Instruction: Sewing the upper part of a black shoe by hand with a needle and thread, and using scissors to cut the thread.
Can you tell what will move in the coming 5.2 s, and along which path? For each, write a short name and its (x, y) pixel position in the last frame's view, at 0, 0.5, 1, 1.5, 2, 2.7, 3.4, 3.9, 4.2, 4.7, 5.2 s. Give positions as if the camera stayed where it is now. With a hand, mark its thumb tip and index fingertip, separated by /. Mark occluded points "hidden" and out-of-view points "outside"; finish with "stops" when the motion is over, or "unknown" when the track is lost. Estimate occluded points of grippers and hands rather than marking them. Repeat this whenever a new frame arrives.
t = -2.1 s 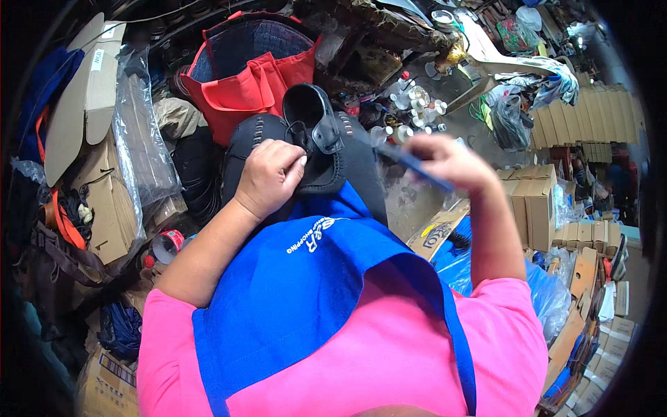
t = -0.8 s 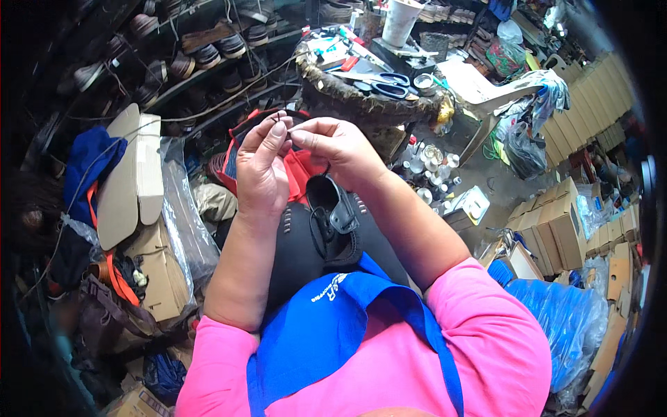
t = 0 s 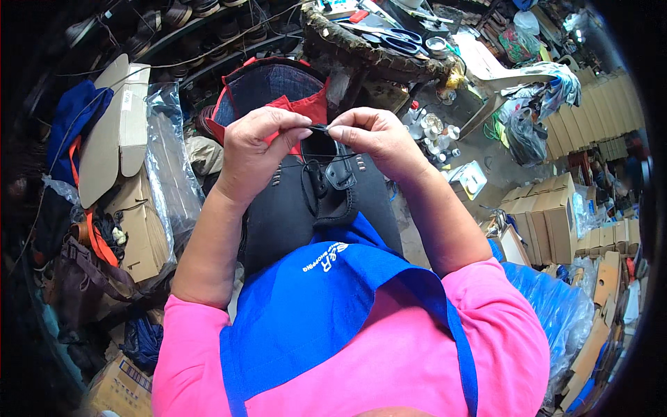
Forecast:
black thread: (318, 128) (318, 137) (319, 132) (323, 151) (325, 151) (320, 157) (325, 162) (312, 152) (285, 133) (374, 128) (473, 180)
sewing needle: (322, 128) hidden hidden hidden hidden hidden hidden (326, 158) (386, 149) hidden hidden
left hand: (304, 133)/(306, 120) (315, 135)/(306, 137) (317, 138)/(319, 131) (317, 156)/(320, 148) (317, 153)/(322, 145) (316, 158)/(315, 154) (315, 162)/(319, 154) (285, 140)/(282, 138) (154, 130)/(155, 128) (210, 171)/(215, 170) (316, 117)/(338, 131)
right hand: (333, 133)/(329, 134) (322, 140)/(317, 132) (324, 136)/(318, 134) (328, 155)/(325, 153) (334, 149)/(326, 148) (326, 160)/(323, 157) (330, 159)/(325, 161) (332, 165)/(329, 172) (395, 153)/(391, 155) (475, 120)/(467, 117) (630, 170)/(629, 161)

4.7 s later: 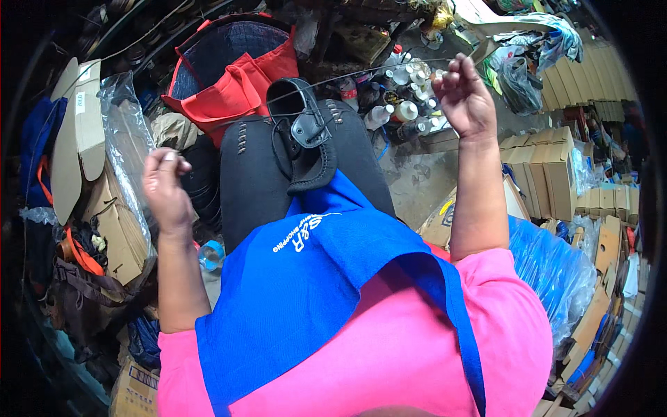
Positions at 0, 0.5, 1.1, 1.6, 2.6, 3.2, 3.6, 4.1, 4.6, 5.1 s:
black leather shoe: (304, 133) (306, 137) (253, 145) (218, 169) (205, 159) (223, 175) (236, 179) (225, 218) (239, 150) (235, 158)
black thread: (349, 75) (469, 129) hidden hidden hidden (241, 137) (243, 138) (230, 128) hidden hidden
left hand: (169, 155)/(174, 152) (280, 71)/(308, 83) (299, 181)/(290, 152) (247, 209)/(229, 187) (212, 138)/(239, 124) (251, 170)/(262, 152) (268, 177)/(278, 167) (278, 236)/(293, 213) (252, 202)/(288, 152) (296, 218)/(301, 164)

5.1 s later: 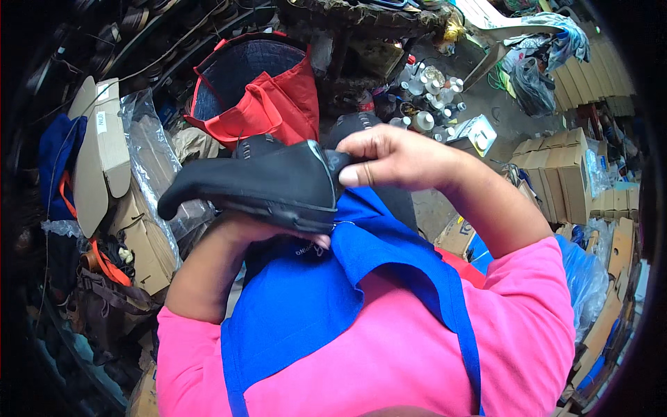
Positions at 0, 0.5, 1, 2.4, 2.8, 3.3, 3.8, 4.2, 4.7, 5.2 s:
black leather shoe: (266, 186) (237, 288) (228, 272) (317, 162) (317, 163) (317, 165) (318, 162) (311, 165) (314, 158) (317, 158)
black thread: hidden hidden hidden (376, 199) (372, 200) (370, 201) (363, 203) (355, 196) (344, 185) (332, 174)
left hand: (321, 235)/(325, 185) (264, 243)/(292, 218) (279, 310)/(297, 248) (297, 132)/(325, 139) (298, 132)/(324, 141) (301, 135)/(325, 145) (303, 130)/(330, 140) (299, 127)/(326, 134) (296, 127)/(324, 135) (317, 174)/(332, 148)
right hand: (340, 185)/(330, 183) (356, 313)/(366, 283) (366, 297)/(368, 259) (347, 154)/(337, 150) (336, 163)/(327, 160) (332, 169)/(319, 166) (335, 155)/(323, 149) (322, 162)/(321, 150) (435, 49)/(402, 19) (357, 168)/(345, 158)

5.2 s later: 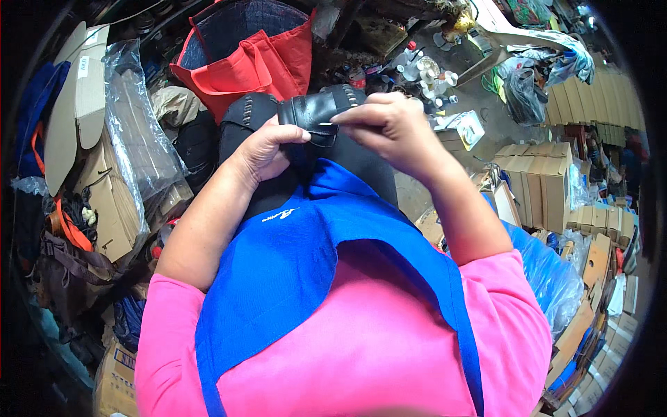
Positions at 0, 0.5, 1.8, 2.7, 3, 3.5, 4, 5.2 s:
black leather shoe: (308, 120) (307, 121) (296, 126) (296, 126) (296, 126) (296, 126) (304, 125) (302, 125)
black thread: (323, 138) (320, 138) (293, 133) (299, 132) (291, 134) (308, 130) (313, 131) (306, 132)
sewing needle: (326, 123) (320, 127) (302, 130) (311, 130) (300, 130) (314, 126) (320, 128) (289, 129)
left hand: (307, 135)/(325, 112) (305, 138)/(323, 114) (59, 257)/(64, 242) (32, 214)/(38, 199) (40, 193)/(48, 178) (254, 126)/(259, 111) (295, 127)/(303, 122) (274, 152)/(278, 142)
right hand: (352, 134)/(341, 121) (340, 129)/(332, 121) (324, 131)/(318, 127) (320, 134)/(313, 130) (311, 138)/(303, 134) (326, 132)/(316, 127) (332, 134)/(320, 128) (323, 121)/(329, 121)

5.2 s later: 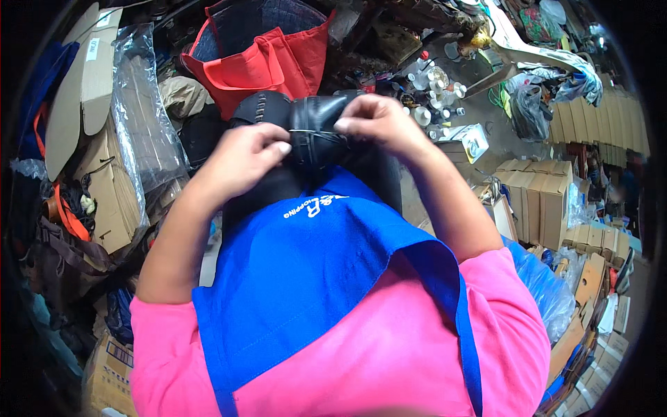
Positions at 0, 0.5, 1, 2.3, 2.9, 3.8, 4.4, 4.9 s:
black thread: (318, 134) (321, 139) (311, 133) (346, 114) (414, 123) (254, 127) stops
left hand: (284, 153)/(288, 143) (288, 137)/(293, 130) (279, 136)/(282, 130) (245, 97)/(253, 96) (309, 99)/(339, 107) (295, 105)/(320, 108) stops
right hand: (337, 125)/(342, 125) (317, 119)/(324, 119) (308, 115)/(310, 118) (384, 119)/(388, 118) (493, 94)/(487, 88) (336, 129)/(327, 121) (332, 131)/(321, 121) (332, 131)/(321, 123)

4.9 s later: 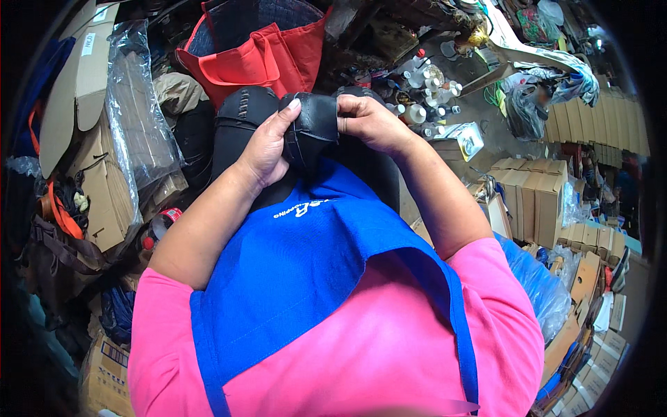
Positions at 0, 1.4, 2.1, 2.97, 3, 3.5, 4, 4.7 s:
black leather shoe: (312, 127) (319, 116) (313, 132) (314, 123) (314, 123) (314, 123) (327, 127) (327, 129)
black thread: (245, 124) (249, 122) (254, 121) (322, 125) (325, 126) (264, 121) (321, 143) (322, 138)
left hand: (294, 101)/(317, 104) (311, 94)/(325, 99) (312, 96)/(325, 99) (214, 125)/(213, 140) (207, 124)/(216, 135) unknown
right hand: (327, 127)/(316, 119) (334, 102)/(328, 87) (319, 125)/(312, 119) (426, 142)/(436, 143) (424, 142)/(432, 142) (414, 129)/(415, 127) (339, 140)/(359, 104) (356, 143)/(353, 133)

